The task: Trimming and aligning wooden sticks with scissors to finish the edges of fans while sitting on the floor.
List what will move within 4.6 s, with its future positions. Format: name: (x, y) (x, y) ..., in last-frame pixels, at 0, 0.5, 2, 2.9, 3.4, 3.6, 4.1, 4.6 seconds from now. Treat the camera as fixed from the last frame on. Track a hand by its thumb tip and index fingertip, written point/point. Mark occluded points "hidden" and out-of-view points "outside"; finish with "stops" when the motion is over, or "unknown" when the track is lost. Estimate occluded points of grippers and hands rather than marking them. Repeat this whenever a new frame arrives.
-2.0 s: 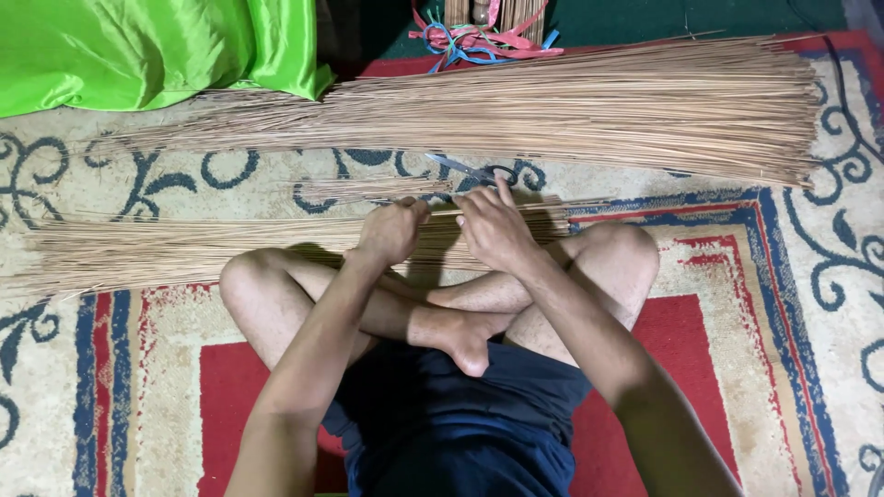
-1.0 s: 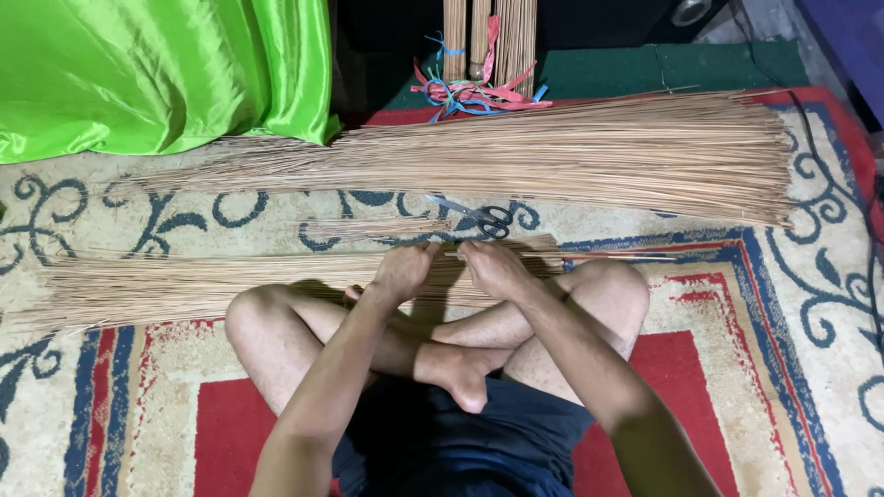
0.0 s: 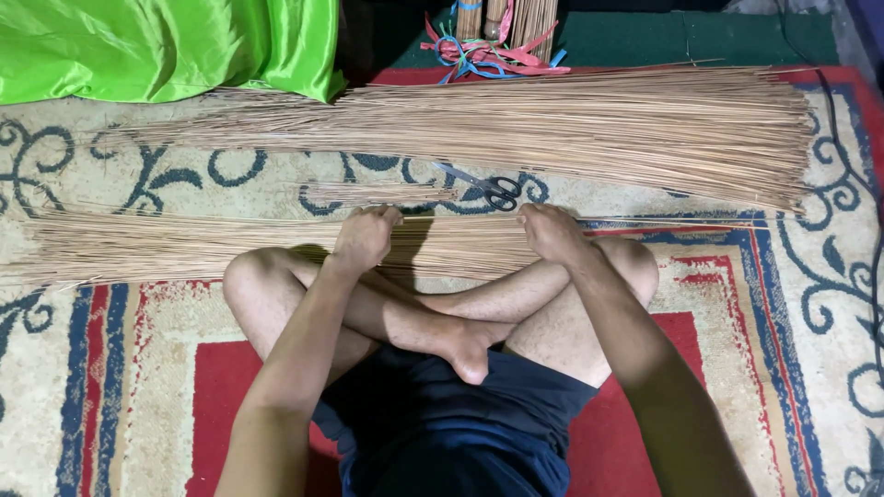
single thin wooden stick: (490, 215) (507, 219) (462, 203) (449, 207) (391, 211) (357, 211) (321, 221) (292, 223)
left hand: (386, 228)/(392, 225) (436, 225)/(447, 220) (320, 189)/(332, 177) (348, 217)/(355, 210) (379, 216)/(383, 215) (373, 218)/(370, 214) (413, 230)/(423, 231) (437, 237)/(446, 236)
right hand: (526, 221)/(526, 222) (478, 223)/(476, 221) (487, 219)/(483, 221) (508, 213)/(506, 212) (507, 222)/(504, 223) (511, 223)/(509, 223) (562, 173)/(529, 185) (570, 181)/(500, 185)

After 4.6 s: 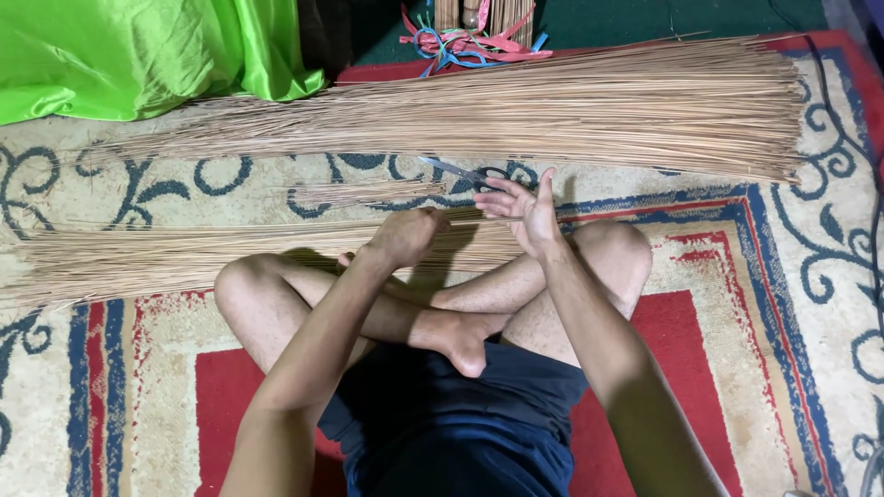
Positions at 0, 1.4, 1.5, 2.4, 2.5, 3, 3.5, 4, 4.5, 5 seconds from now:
single thin wooden stick: (283, 229) (331, 223) (338, 221) (376, 215) (380, 216) (405, 214) (426, 212) (510, 212) (571, 215) (530, 219)
left hand: (429, 234)/(438, 233) (430, 230)/(436, 227) (426, 231)/(432, 227) (385, 222)/(392, 219) (387, 226)/(394, 225) (403, 222)/(406, 221) (428, 225)/(434, 225) (408, 227)/(413, 226) (395, 227)/(402, 223) (420, 223)/(424, 223)
right hand: (557, 170)/(488, 179) (467, 230)/(466, 228) (473, 230)/(469, 227) (508, 212)/(505, 210) (507, 211)/(504, 209) (497, 218)/(493, 213) (461, 225)/(462, 223) (484, 221)/(487, 221) (511, 222)/(510, 220) (449, 230)/(449, 228)

